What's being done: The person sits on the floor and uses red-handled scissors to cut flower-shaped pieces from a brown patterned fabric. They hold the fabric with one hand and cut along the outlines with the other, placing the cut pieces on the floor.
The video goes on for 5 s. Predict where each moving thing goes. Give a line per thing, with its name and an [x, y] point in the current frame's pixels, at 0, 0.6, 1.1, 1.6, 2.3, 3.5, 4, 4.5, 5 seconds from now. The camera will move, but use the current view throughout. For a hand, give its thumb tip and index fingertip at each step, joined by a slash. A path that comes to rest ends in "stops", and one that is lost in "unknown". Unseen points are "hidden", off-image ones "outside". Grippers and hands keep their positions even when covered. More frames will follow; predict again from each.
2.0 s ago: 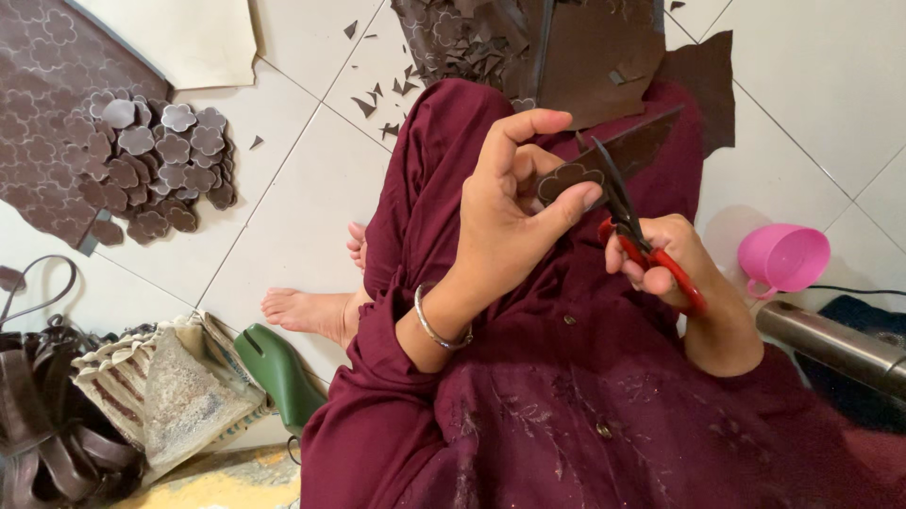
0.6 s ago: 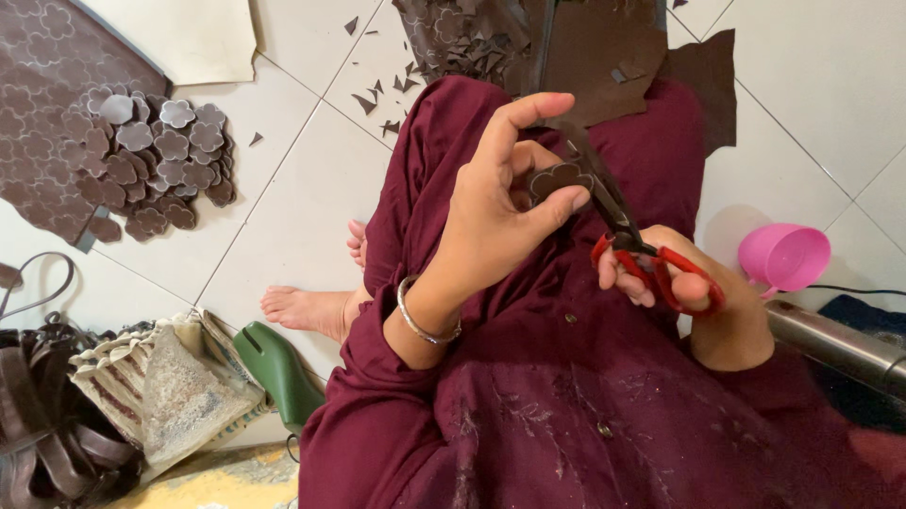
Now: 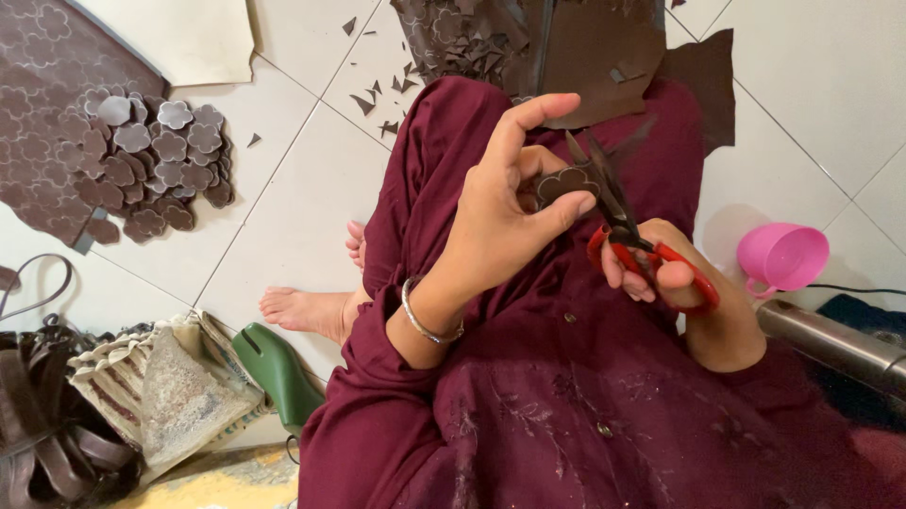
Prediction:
red-handled scissors: [624, 230] [637, 208] [633, 222] [635, 224] [635, 222] [627, 213] [640, 216] [640, 216] [631, 219]
brown flower-shaped fabric piece: [566, 187] [571, 169] [586, 177] [586, 178] [584, 178] [598, 164] stops
left hand: [588, 200]/[565, 97] [587, 181]/[568, 138] [599, 184]/[587, 148] [601, 186]/[588, 149] [598, 191]/[583, 155] [605, 176]/[568, 155] [607, 170]/[570, 145] [609, 174]/[571, 150] [609, 175]/[573, 154]
right hand: [684, 276]/[618, 281] [670, 270]/[587, 222] [664, 282]/[589, 226] [682, 277]/[609, 252] [673, 276]/[623, 267] [663, 280]/[588, 232] [676, 263]/[610, 249] [693, 276]/[610, 247] [639, 236]/[603, 260]

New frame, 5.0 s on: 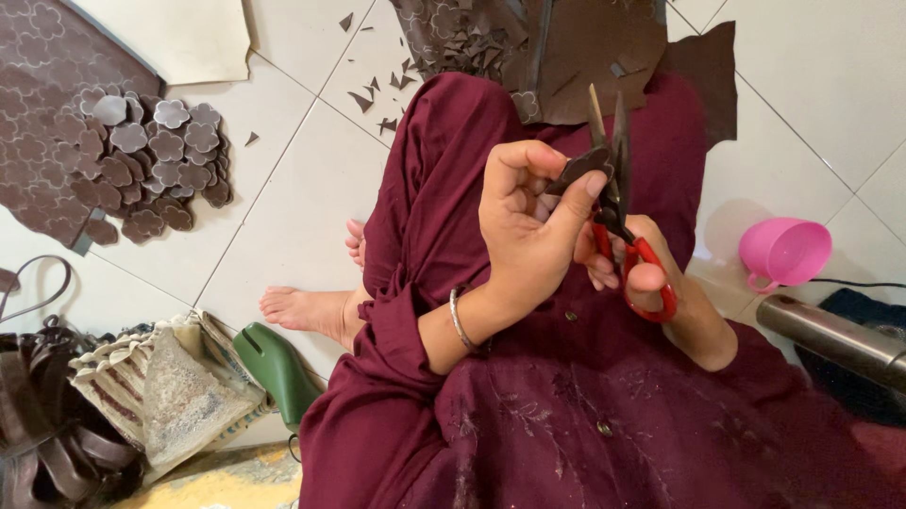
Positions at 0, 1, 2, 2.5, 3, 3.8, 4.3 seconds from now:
red-handled scissors: [616, 221] [612, 213] [621, 202] [615, 209] stops
brown flower-shaped fabric piece: [582, 168] [571, 151] [575, 154] [576, 156] [581, 165] [585, 161] [582, 155]
left hand: [591, 181]/[555, 160] [578, 165]/[565, 136] [586, 162]/[566, 149] [581, 167]/[555, 155] [586, 174]/[558, 172] [589, 171]/[567, 164] [589, 168]/[562, 161]
right hand: [623, 239]/[590, 261] [632, 275]/[565, 216] [650, 266]/[574, 220] [636, 278]/[564, 215] [630, 282]/[576, 236] [652, 267]/[574, 243] [629, 236]/[578, 246]

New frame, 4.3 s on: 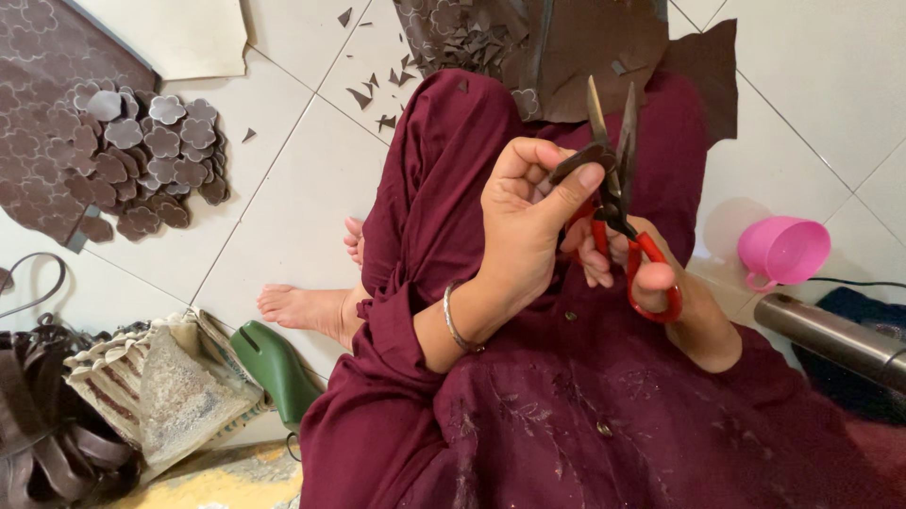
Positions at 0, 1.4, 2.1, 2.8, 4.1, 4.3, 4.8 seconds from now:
red-handled scissors: [617, 213] [612, 210] [609, 199] [669, 163] outside [621, 13] [602, 23]
brown flower-shaped fabric piece: [580, 161] [549, 169] [489, 163] outside stops
left hand: [587, 171]/[560, 164] [561, 165]/[541, 141] [519, 141]/[538, 116] [127, 191]/[120, 195] outside outside outside
right hand: [628, 237]/[578, 246] [627, 273]/[570, 219] [615, 256]/[570, 214] [655, 199]/[684, 186] [676, 42]/[681, 13] [612, 41]/[577, 33] [624, 42]/[556, 41]

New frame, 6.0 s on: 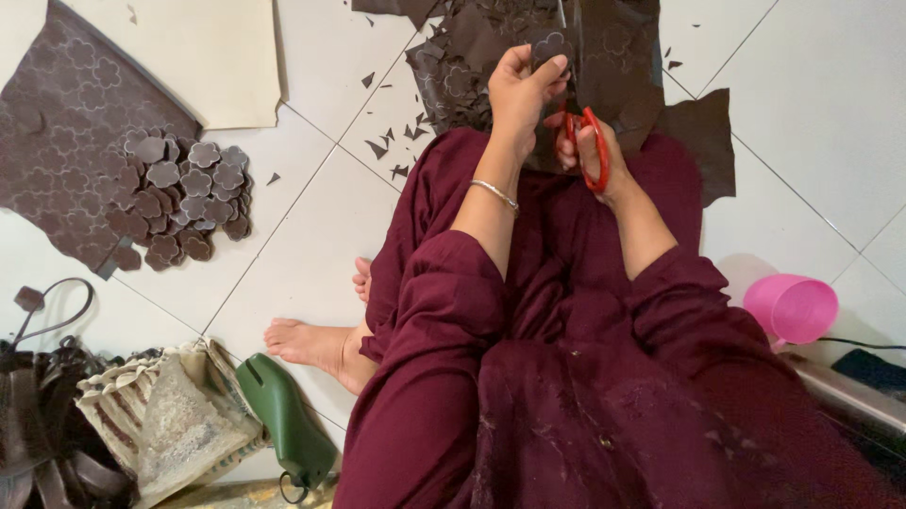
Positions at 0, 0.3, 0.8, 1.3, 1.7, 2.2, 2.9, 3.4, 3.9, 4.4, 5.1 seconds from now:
red-handled scissors: [572, 106] [577, 102] [578, 97] [578, 93] [578, 89] [584, 86] [594, 74] [594, 74] [594, 68] [603, 59] [605, 56]
brown flower-shaped fabric piece: [549, 49] [551, 43] [549, 37] [545, 28] [551, 28] [551, 22] [566, 18] [555, 13] [557, 1] outside outside
left hand: [562, 54]/[550, 45] [564, 47]/[552, 36] [560, 40]/[548, 30] [554, 33]/[544, 21] [559, 26]/[547, 11] [563, 20]/[553, 3] [580, 13]/outside [569, 5]/outside [573, 3]/outside [587, 0]/outside outside
right hand: [593, 126]/[547, 125] [599, 123]/[551, 123] [604, 122]/[554, 127] [605, 119]/[557, 126] [609, 113]/[552, 120] [611, 108]/[561, 124] [626, 90]/[566, 112] [622, 88]/[572, 116] [625, 93]/[556, 93] [636, 83]/[565, 91] [636, 77]/[576, 97]

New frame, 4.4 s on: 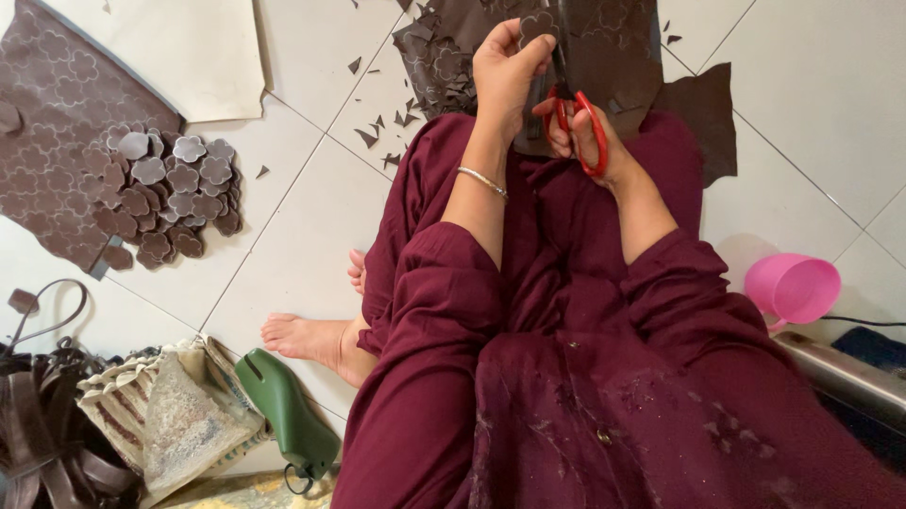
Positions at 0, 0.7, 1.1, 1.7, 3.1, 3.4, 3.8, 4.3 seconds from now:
red-handled scissors: [563, 89] [565, 87] [564, 87] [563, 87] [569, 82] [571, 81] [570, 72] [572, 71]
brown flower-shaped fabric piece: [538, 28] [533, 25] [532, 24] [533, 22] [523, 16] [525, 8] [538, 8] [543, 8]
left hand: [551, 33]/[543, 23] [546, 28]/[539, 16] [546, 25]/[540, 10] [545, 19]/[537, 6] [539, 11]/outside [537, 7]/outside [549, 16]/[547, 8] [553, 16]/[551, 5]
right hand: [590, 115]/[535, 114] [590, 109]/[544, 119] [594, 109]/[540, 120] [599, 109]/[533, 122] [598, 96]/[556, 124] [596, 94]/[555, 124] [604, 98]/[537, 95] [607, 92]/[539, 101]

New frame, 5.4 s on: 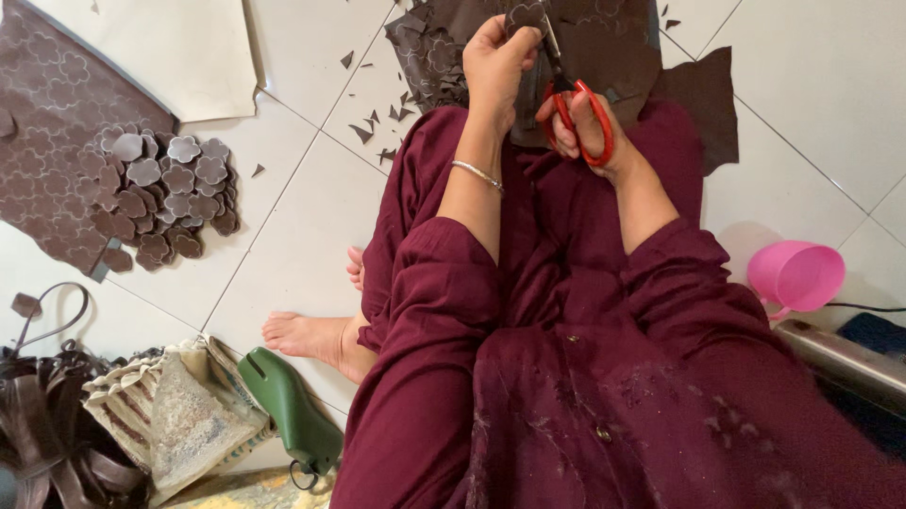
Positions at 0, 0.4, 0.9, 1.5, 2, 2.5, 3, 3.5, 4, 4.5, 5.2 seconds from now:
red-handled scissors: [561, 79] [576, 67] [559, 73] [554, 76] [538, 106] [525, 122] [520, 127] [514, 170] stops
brown flower-shaped fabric piece: [525, 20] [524, 19] [536, 22] [529, 17] [512, 64] [496, 82] [489, 90] [516, 124] stops
pink plastic cup: [796, 274] [796, 274] [796, 274] [796, 274] [796, 274] [796, 274] [796, 274] [796, 274] [738, 299] [742, 301] [771, 288]
left hand: [537, 24]/[534, 14] [530, 26]/[530, 15] [534, 23]/[532, 9] [534, 15]/[526, 8] [516, 64]/[508, 53] [501, 84]/[493, 74] [497, 89]/[489, 79] [523, 128]/[525, 116] stops
right hand: [590, 92]/[545, 119] [603, 75]/[538, 95] [585, 85]/[529, 100] [581, 94]/[523, 100] [547, 119]/[509, 127] [531, 133]/[497, 144] [525, 141]/[499, 152] [513, 198]/[524, 183] [724, 287]/[728, 311] [718, 299]/[715, 305] [778, 277]/[773, 273]

